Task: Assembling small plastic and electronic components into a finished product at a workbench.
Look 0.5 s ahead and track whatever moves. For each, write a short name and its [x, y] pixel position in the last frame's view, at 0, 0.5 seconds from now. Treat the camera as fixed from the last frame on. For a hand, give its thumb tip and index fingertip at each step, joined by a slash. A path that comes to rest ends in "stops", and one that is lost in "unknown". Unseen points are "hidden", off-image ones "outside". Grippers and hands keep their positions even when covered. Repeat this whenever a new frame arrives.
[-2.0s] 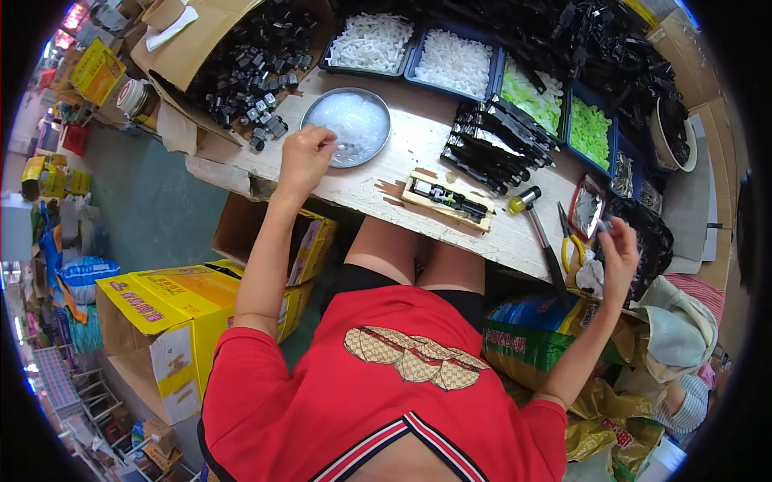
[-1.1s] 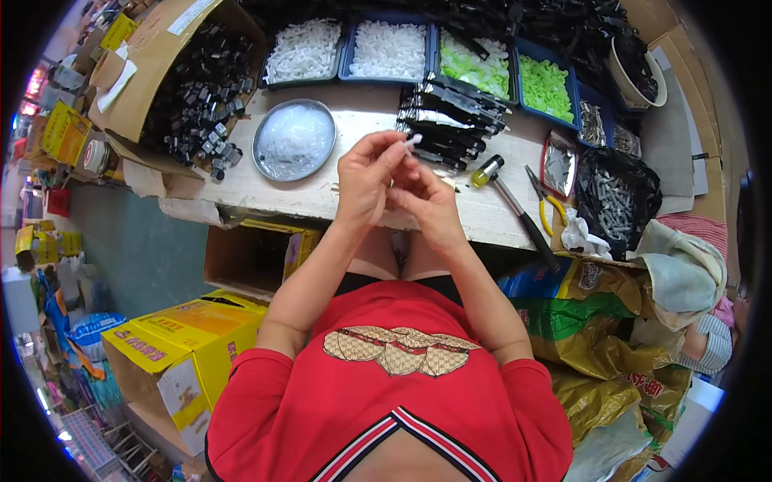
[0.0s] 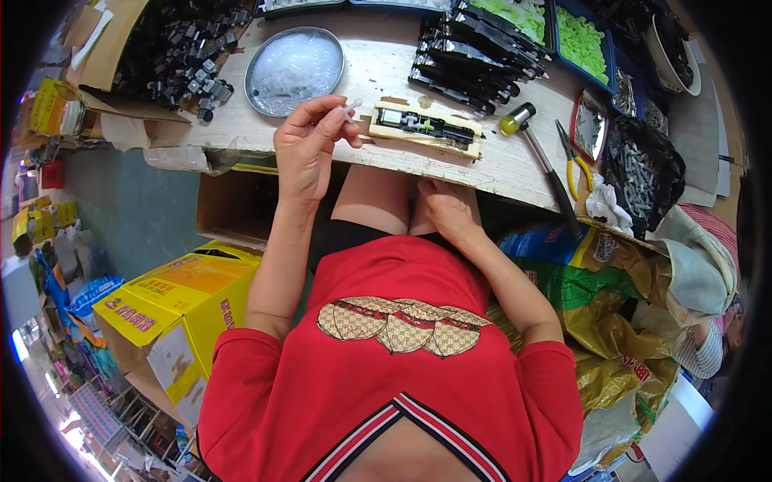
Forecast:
small white plastic plunger: [352, 106] [357, 133]
left hand: [335, 114]/[339, 100] [338, 137]/[343, 123]
right hand: [429, 206]/[419, 184] [461, 206]/[460, 196]

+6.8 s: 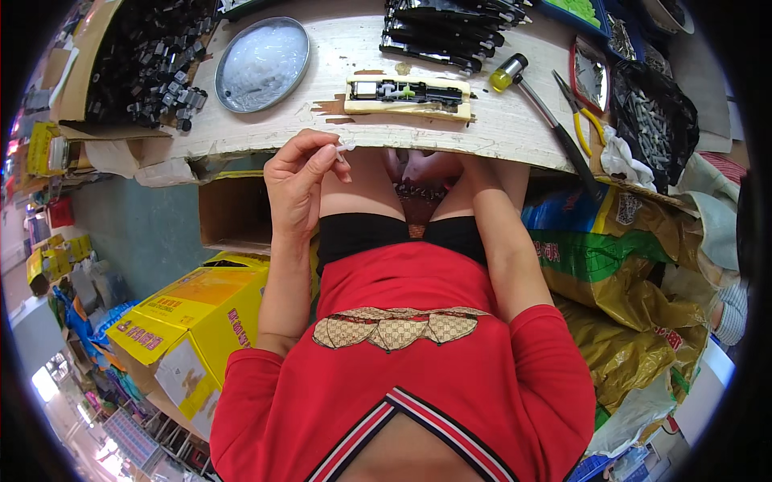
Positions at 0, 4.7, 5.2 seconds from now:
small white plastic plunger: [345, 148] [363, 150] [366, 159]
left hand: [329, 151]/[333, 139] [350, 152]/[352, 142] [353, 161]/[356, 151]

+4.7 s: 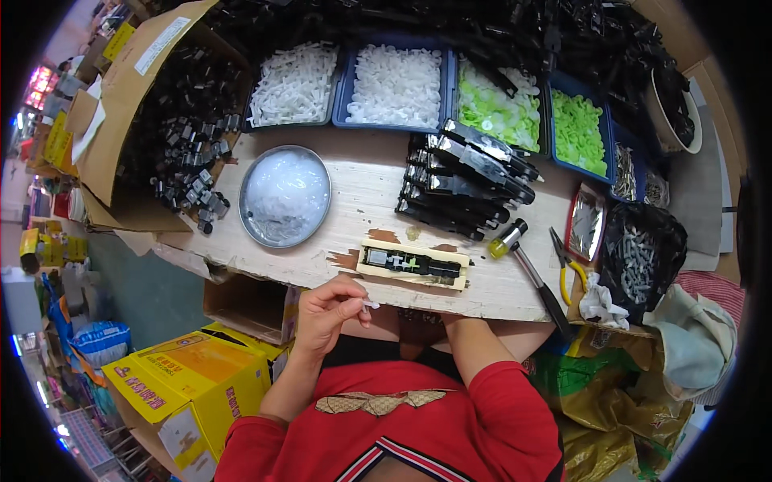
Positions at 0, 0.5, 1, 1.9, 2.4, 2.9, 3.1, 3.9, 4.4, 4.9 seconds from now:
small white plastic plunger: [369, 304] [371, 313] [393, 311] [424, 352] [426, 357] [424, 354] [423, 352] [420, 346] [419, 349] [417, 340]
gray plastic tube: hidden hidden hidden [465, 342] [445, 340] [442, 331] [444, 322] [443, 328] [442, 331] [443, 320]
left hand: [357, 304]/[360, 294] [359, 314]/[363, 305] [380, 309]/[388, 299] [432, 341]/[439, 330] [445, 351]/[456, 334] [439, 342]/[443, 331] [439, 337]/[442, 324] [437, 339]/[442, 328] [438, 338]/[439, 328] [442, 331]/[442, 325]

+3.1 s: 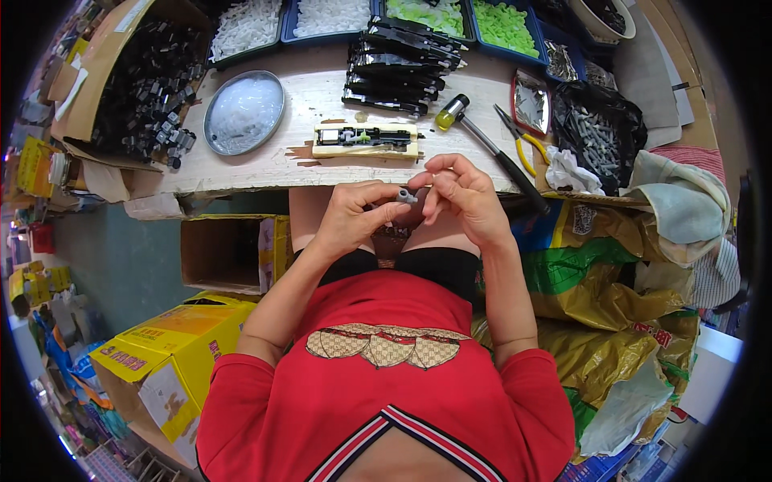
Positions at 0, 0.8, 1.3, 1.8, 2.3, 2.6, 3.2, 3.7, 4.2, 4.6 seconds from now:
small white plastic plunger: [393, 234] [388, 225] [387, 228] [384, 218] [368, 189] [370, 184] [374, 183] [376, 177] [377, 173] [387, 156]
gray plastic tube: [407, 195] [408, 201] [405, 199] [404, 188] [393, 189] [393, 186] [394, 189] [395, 184] [397, 179] [410, 161]
left hand: [405, 210]/[406, 199] [404, 213]/[407, 203] [404, 211]/[404, 203] [406, 201]/[406, 200] [367, 151]/[381, 171] [363, 147]/[376, 157] [375, 149]/[373, 144] [375, 162]/[381, 158] [377, 164]/[384, 156] [346, 146]/[350, 126]
right hand: [440, 174]/[429, 170] [422, 190]/[414, 184] [419, 192]/[419, 187] [413, 181]/[409, 176] [411, 194]/[407, 187] [412, 192]/[409, 184] [408, 198]/[405, 187] [412, 191]/[405, 184] [416, 184]/[408, 178] [432, 164]/[424, 162]

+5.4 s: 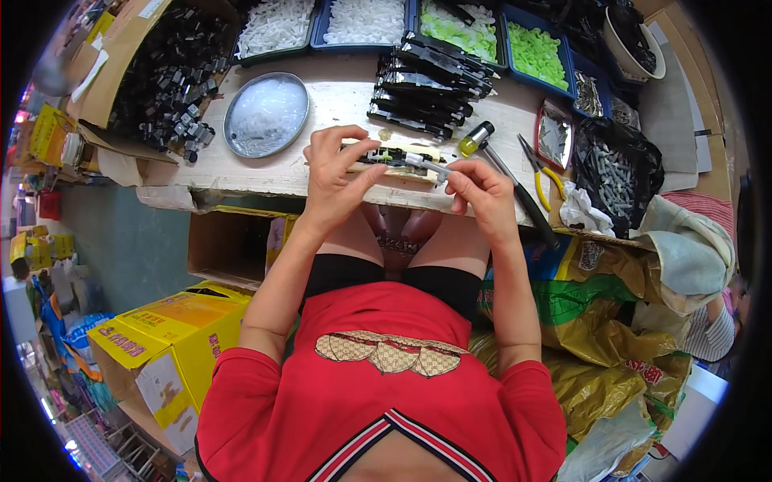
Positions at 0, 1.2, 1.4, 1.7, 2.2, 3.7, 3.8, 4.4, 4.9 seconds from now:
small white plastic plunger: [415, 160] [395, 159] [397, 158] hidden hidden hidden hidden hidden hidden
gray plastic tube: [437, 170] [411, 161] [414, 160] [414, 163] [418, 162] [419, 162] [419, 162] [419, 162] hidden
black plastic cover shell: hidden hidden hidden hidden hidden hidden hidden [530, 36] [369, 154]
right hand: [450, 177]/[446, 172] [428, 165]/[429, 164] [429, 163]/[433, 164] [430, 164]/[438, 166] [428, 151]/[433, 149] [528, 7]/outside outside [526, 45]/[531, 41] [389, 167]/[391, 149]

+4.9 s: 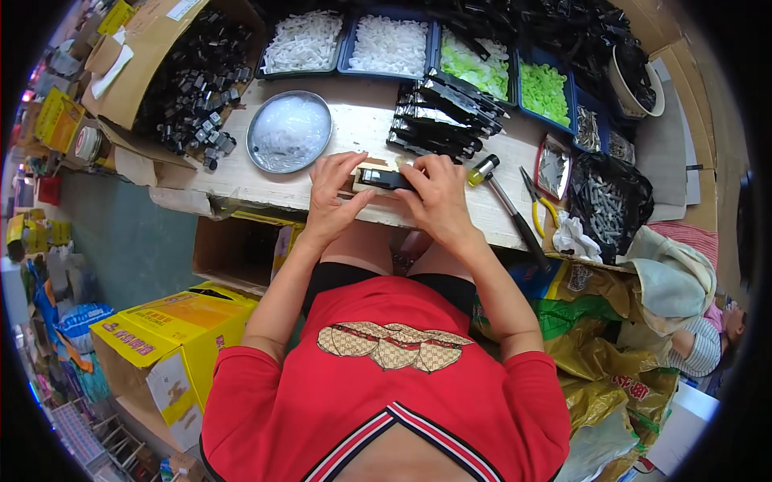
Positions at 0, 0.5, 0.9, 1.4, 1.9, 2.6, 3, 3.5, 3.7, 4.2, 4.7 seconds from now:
black plastic cover shell: [386, 180] [383, 178] [400, 182] [408, 183] [406, 183] [411, 183] [410, 182] [397, 183] [401, 183] [387, 180] [416, 187]
yellow-tipped mallet with black handle: [510, 208] [510, 208] [510, 208] [480, 207] [468, 212] [470, 205] [471, 219] [445, 206] [443, 181] [433, 191] [480, 204]
left hand: [370, 193]/[365, 156] [368, 187]/[374, 160] [365, 189]/[389, 175] [361, 189]/[398, 181] [361, 188]/[399, 182] [367, 184]/[403, 181] [371, 185]/[402, 182] [368, 184]/[399, 143] [369, 186]/[392, 141] [408, 227]/[418, 205] [396, 205]/[409, 187]
right hand: [403, 192]/[406, 176] [390, 191]/[393, 175] [435, 189]/[443, 167] [478, 206]/[480, 195] [461, 211]/[463, 202] [456, 209]/[461, 198] [450, 211]/[457, 204] [434, 199]/[432, 184] [429, 180]/[432, 174] [412, 170]/[413, 164] [464, 191]/[462, 179]

